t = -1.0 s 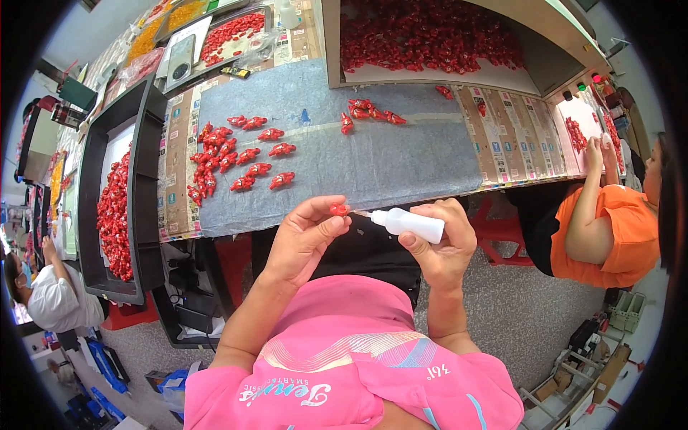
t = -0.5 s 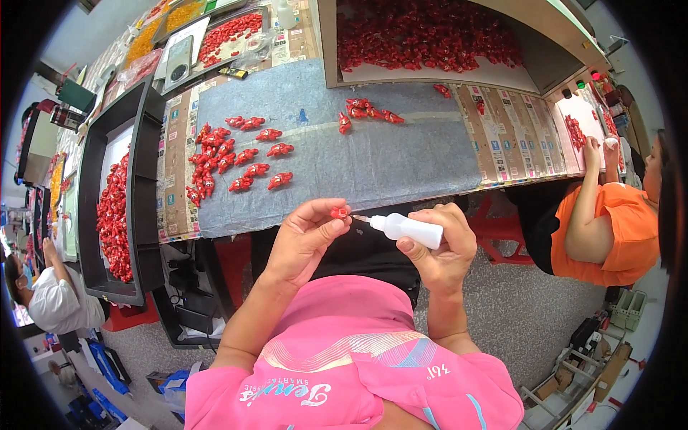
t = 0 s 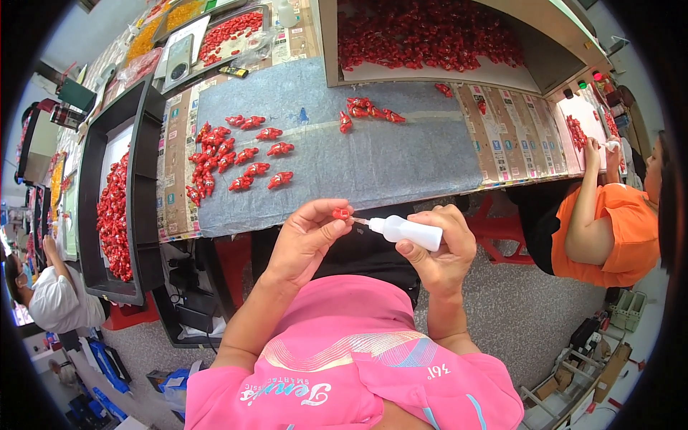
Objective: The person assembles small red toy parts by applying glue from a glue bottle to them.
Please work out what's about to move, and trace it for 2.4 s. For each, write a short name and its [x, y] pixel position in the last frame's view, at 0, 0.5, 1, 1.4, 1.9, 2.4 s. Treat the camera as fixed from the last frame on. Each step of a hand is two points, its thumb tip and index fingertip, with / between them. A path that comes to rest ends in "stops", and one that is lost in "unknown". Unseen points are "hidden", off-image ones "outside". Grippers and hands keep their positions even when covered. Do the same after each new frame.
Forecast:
white glue bottle: [408, 229] [407, 229] [404, 197] [349, 156] stops
small red toy part: [343, 214] [344, 215] [338, 212] [328, 217] [336, 217] [327, 217]
left hand: [340, 224]/[342, 204] [341, 225]/[345, 205] [333, 221]/[339, 202] [323, 223]/[328, 206] [330, 225]/[335, 207] [322, 228]/[325, 209]

